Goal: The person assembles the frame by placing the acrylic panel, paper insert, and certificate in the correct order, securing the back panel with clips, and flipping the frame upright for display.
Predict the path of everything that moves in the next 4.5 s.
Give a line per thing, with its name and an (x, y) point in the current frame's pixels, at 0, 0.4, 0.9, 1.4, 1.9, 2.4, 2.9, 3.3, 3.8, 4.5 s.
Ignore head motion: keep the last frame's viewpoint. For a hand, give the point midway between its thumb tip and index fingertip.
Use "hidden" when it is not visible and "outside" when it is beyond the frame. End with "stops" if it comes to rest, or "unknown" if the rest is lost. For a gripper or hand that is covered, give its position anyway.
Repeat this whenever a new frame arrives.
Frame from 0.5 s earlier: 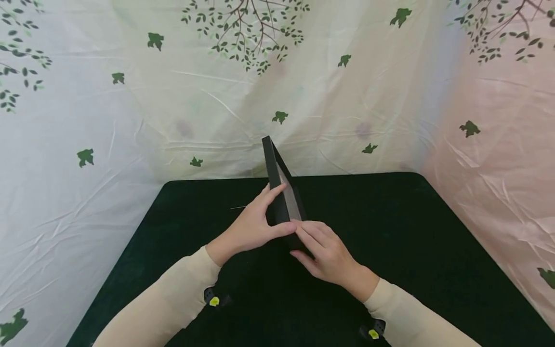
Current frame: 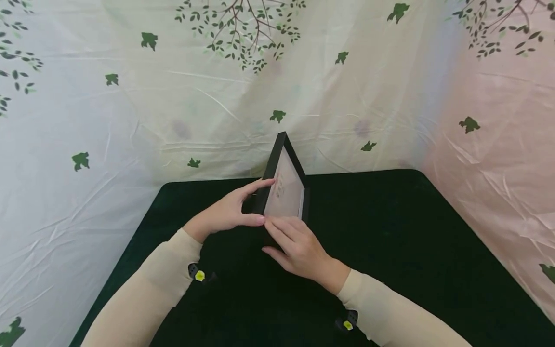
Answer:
black picture frame with certificate: (284, 195) (280, 197) (276, 202) (277, 201) (273, 201) (263, 205) (262, 205) (263, 204) (270, 197) (296, 188)
left hand: (271, 197) (261, 193) (250, 205) (254, 214) (241, 209) (216, 198) (205, 193) (217, 228) (226, 216) (244, 190)
right hand: (264, 236) (249, 232) (282, 196) (286, 161) (277, 154) (280, 157) (298, 159) (313, 178) (322, 180) (345, 186)

